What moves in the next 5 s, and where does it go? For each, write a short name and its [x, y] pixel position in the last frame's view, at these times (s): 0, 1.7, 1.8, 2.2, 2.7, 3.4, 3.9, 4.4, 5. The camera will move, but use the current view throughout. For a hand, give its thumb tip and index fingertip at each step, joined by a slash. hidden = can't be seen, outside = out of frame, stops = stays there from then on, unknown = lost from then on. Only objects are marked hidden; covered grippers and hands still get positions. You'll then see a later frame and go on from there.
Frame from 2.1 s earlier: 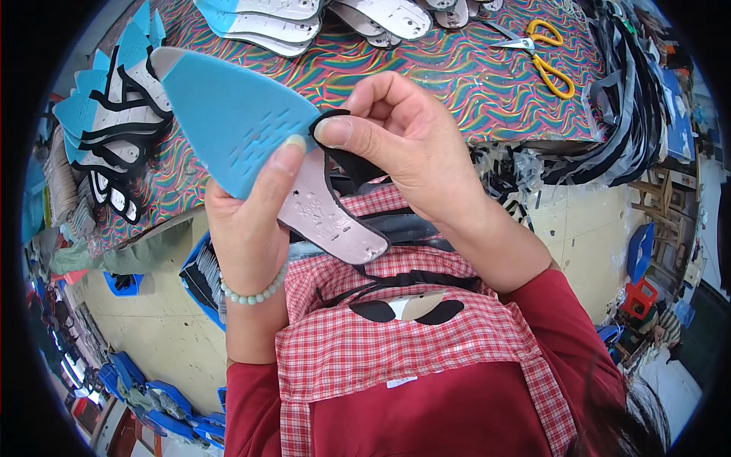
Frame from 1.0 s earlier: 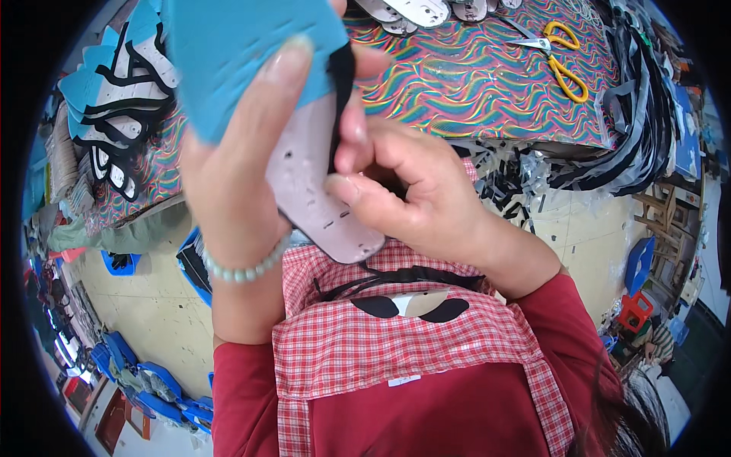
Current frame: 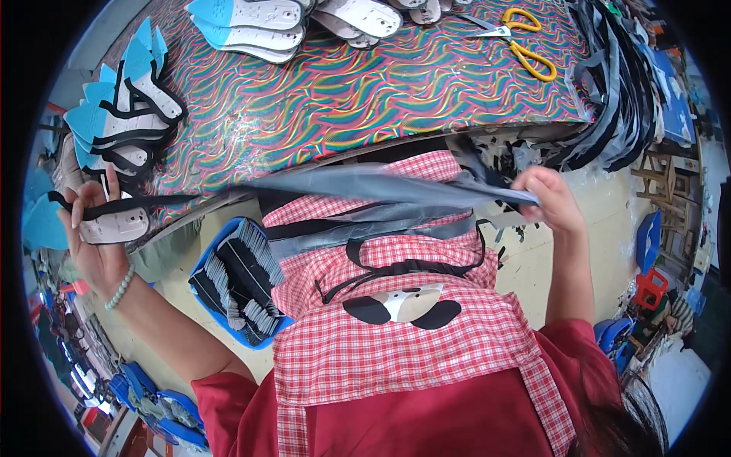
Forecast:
blue-toed white insole: [86, 223] [57, 205] [90, 164] [142, 174] [164, 160] [288, 130] [262, 162] [256, 147] [246, 174]
black edging strip: [171, 201] [247, 209] [241, 195] [247, 202] [241, 147] [313, 102] [301, 108] [326, 126] [293, 146]
translucent grey backing strip: [400, 189] [544, 305] hidden hidden hidden hidden hidden hidden hidden
left hand: [65, 205]/[73, 191] [42, 191]/[59, 163] [68, 137]/[103, 102] [168, 148]/[201, 155] [173, 139]/[207, 141] [264, 148]/[248, 128] [270, 171]/[289, 152] [263, 108]/[283, 83] [235, 138]/[275, 114]
right hand: [525, 184]/[514, 188] [581, 283]/[583, 288] [589, 209]/[594, 201] [225, 156]/[206, 136] [243, 151]/[229, 115] [328, 123]/[318, 90] [308, 91]/[300, 66] [292, 138]/[297, 121] [316, 150]/[313, 152]

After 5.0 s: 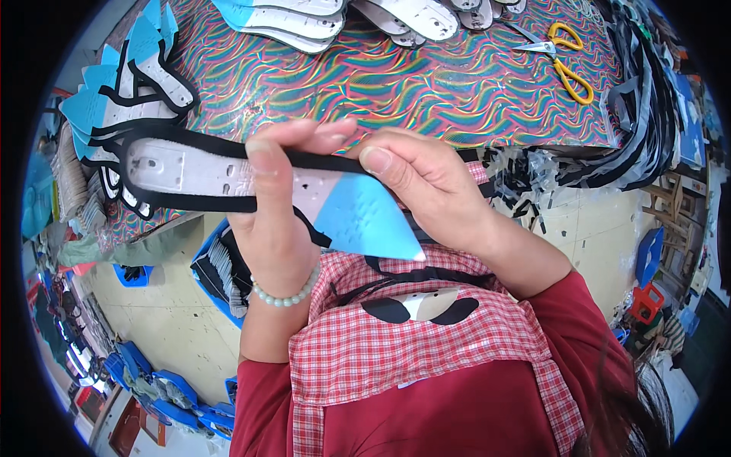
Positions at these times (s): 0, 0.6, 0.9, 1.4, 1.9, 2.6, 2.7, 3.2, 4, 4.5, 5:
blue-toed white insole: [280, 192] [188, 246] [209, 158] [209, 201] [221, 224] [237, 204] [237, 235] [228, 141] [319, 147] [336, 123] [302, 254]
black edging strip: [337, 163] [349, 211] [354, 146] [312, 184] [316, 186] [303, 185] [295, 169] [258, 87] [371, 95] [394, 97] [394, 97]
yellow-handled scissors: [554, 53] [554, 53] [564, 59] [564, 59] [564, 59] [564, 59] [564, 59] [548, 86] [440, 179] [574, 65] [574, 65]
left hand: [272, 154]/[318, 124] [199, 232]/[207, 215] [181, 126]/[202, 104] [241, 178]/[263, 169] [281, 211]/[295, 197] [284, 197]/[281, 175] [265, 239]/[262, 223] [200, 111]/[219, 92] [310, 91]/[337, 83] [255, 138]/[337, 48] [98, 318]/[264, 192]
right hand: [361, 168]/[355, 166] [476, 113]/[454, 70] [576, 62]/[576, 44] [371, 163]/[330, 144] [310, 166]/[283, 137] [346, 220]/[336, 198] [397, 166]/[376, 142] [554, 116]/[561, 72] [425, 217]/[435, 128] [389, 152]/[396, 145] [358, 261]/[356, 277]

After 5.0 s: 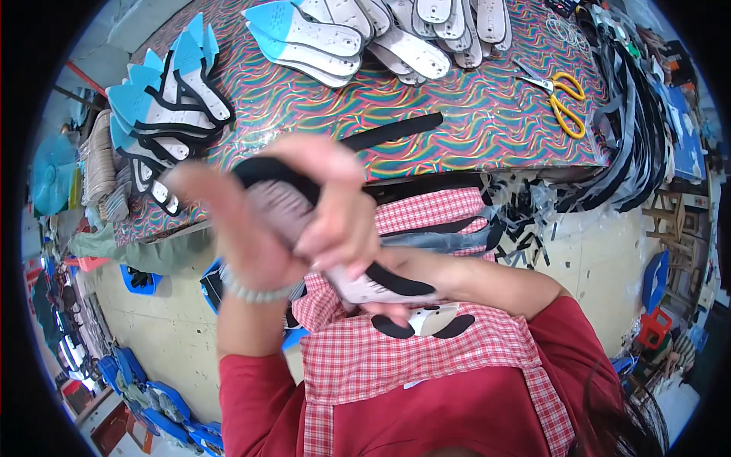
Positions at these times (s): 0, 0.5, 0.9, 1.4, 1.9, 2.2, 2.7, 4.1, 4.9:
blue-toed white insole: [320, 238] [176, 89] stops
blue-toed white insole: [303, 31] [303, 31] [303, 31] [303, 31] [303, 31] [303, 31] [268, 9] [389, 153] [316, 165]
black edging strip: [391, 131] [361, 143] [361, 115] [163, 180] [441, 173] [442, 84] hidden [583, 253] [383, 163]
left hand: [164, 224]/[315, 154] [268, 103]/[269, 75] [290, 1]/outside [126, 158]/[136, 140] [443, 216]/[453, 224] [376, 108]/[355, 86] [265, 38]/[264, 17] [395, 147]/[397, 124] [319, 150]/[320, 133]
right hand: [365, 259]/[362, 277] [416, 124]/[427, 120] [377, 150]/[360, 157] [575, 273]/[569, 277] [545, 228]/[506, 181] [424, 109]/[405, 97] [325, 110]/[318, 97] [574, 268]/[549, 283] [370, 146]/[365, 130]

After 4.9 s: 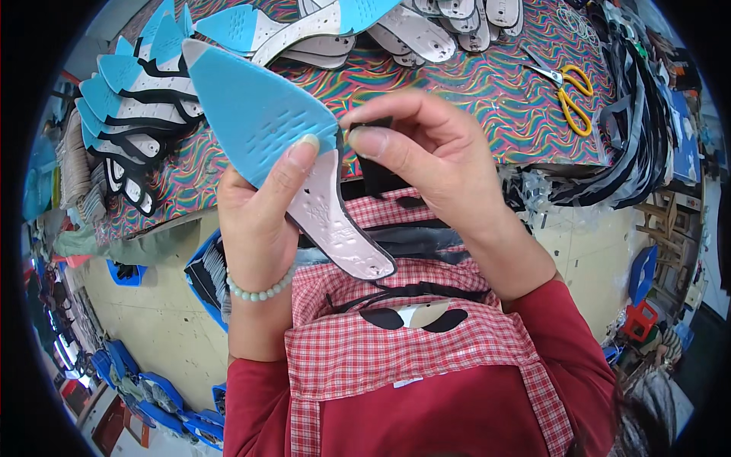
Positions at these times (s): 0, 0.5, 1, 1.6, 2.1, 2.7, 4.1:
blue-toed white insole: [295, 166] [303, 165] [260, 188] [312, 150] [336, 121] [215, 139] [228, 195]
black edging strip: [375, 160] [360, 157] [329, 161] [351, 138] [376, 180] [353, 175] [384, 113]
left hand: [298, 146]/[299, 124] [305, 161]/[303, 132] [230, 167]/[275, 80] [298, 90]/[330, 64] [346, 131]/[360, 108] [227, 119]/[281, 125] [219, 172]/[246, 171]
right hand: [361, 144]/[354, 123] [353, 146]/[362, 126] [360, 177]/[353, 167] [356, 218]/[359, 208] [377, 113]/[374, 100] [365, 132]/[341, 95] [498, 150]/[488, 122]

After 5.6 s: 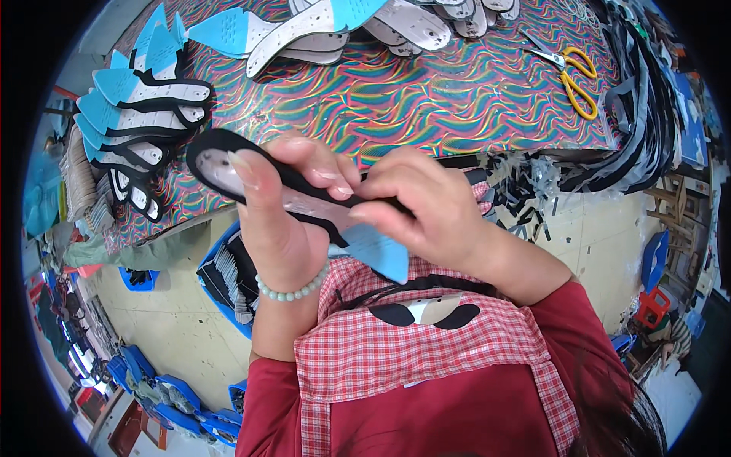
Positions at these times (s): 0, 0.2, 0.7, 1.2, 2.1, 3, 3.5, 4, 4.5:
blue-toed white insole: [306, 208] [302, 205] [291, 201] [225, 175] [327, 180] [320, 188] [173, 76] [162, 77] hidden
black edging strip: [371, 202] [390, 200] [357, 180] [241, 121] [377, 132] [396, 129] [384, 136] hidden hidden
yellow-handled scissors: [564, 66] [564, 66] [564, 66] [562, 64] [441, 223] [561, 63] stops
bunch of black-edged insoles: [137, 117] [137, 117] [137, 117] [137, 117] [137, 117] [137, 117] [137, 117] [137, 117] [118, 99]
left hand: [217, 172]/[298, 149] [328, 209]/[376, 164] [350, 180]/[350, 148] [222, 148]/[242, 124] [336, 133]/[363, 105] [150, 178]/[243, 51] [225, 118]/[236, 64] [124, 153]/[98, 174] [135, 94]/[115, 104]
right hand: [354, 215]/[368, 194] [366, 210]/[375, 194] [378, 205]/[373, 186] [569, 91]/[574, 64] [424, 270]/[418, 179] [388, 181]/[396, 178] [428, 125]/[427, 95] [466, 123]/[458, 56] [185, 87]/[208, 45]

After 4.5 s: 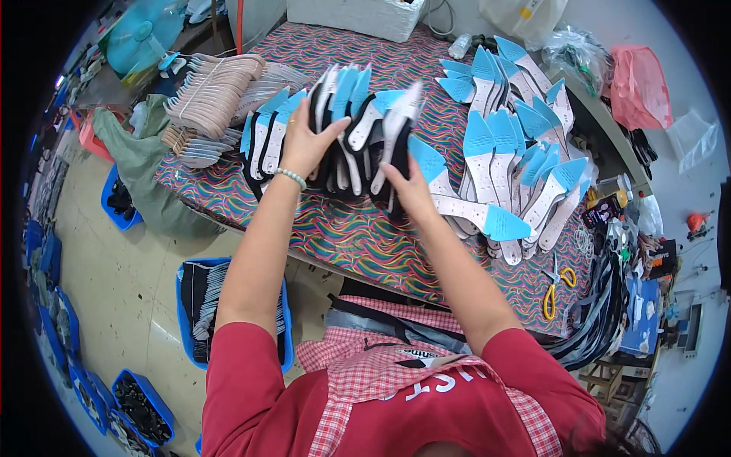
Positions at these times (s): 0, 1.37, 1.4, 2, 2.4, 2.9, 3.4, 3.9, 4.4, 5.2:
bunch of black-edged insoles: [371, 135] [443, 166] [446, 169] [491, 162] [414, 162] [396, 160] [413, 239] [415, 223] [415, 244] [420, 230]
black-edged blue-toed insole: [370, 118] [370, 118] [370, 118] [423, 79] [365, 147] hidden hidden hidden hidden hidden
black-edged blue-toed insole: hidden hidden hidden hidden hidden hidden [357, 157] [357, 157] [357, 157] [375, 116]
left hand: [349, 125]/[314, 99] [300, 131]/[272, 111] [307, 130]/[280, 105] [431, 99]/[419, 98] [328, 171]/[321, 148] [370, 148]/[344, 116] [401, 261]/[383, 182] [407, 233]/[378, 199] [385, 224]/[371, 205] [364, 138]/[365, 134]
right hand: [383, 168]/[402, 149] [426, 164]/[435, 163] [429, 167]/[437, 166] [487, 165]/[466, 160] [394, 165]/[397, 150] [392, 160]/[387, 156] [404, 255]/[409, 216] [416, 242]/[434, 211] [391, 166]/[388, 164] [361, 116]/[364, 120]

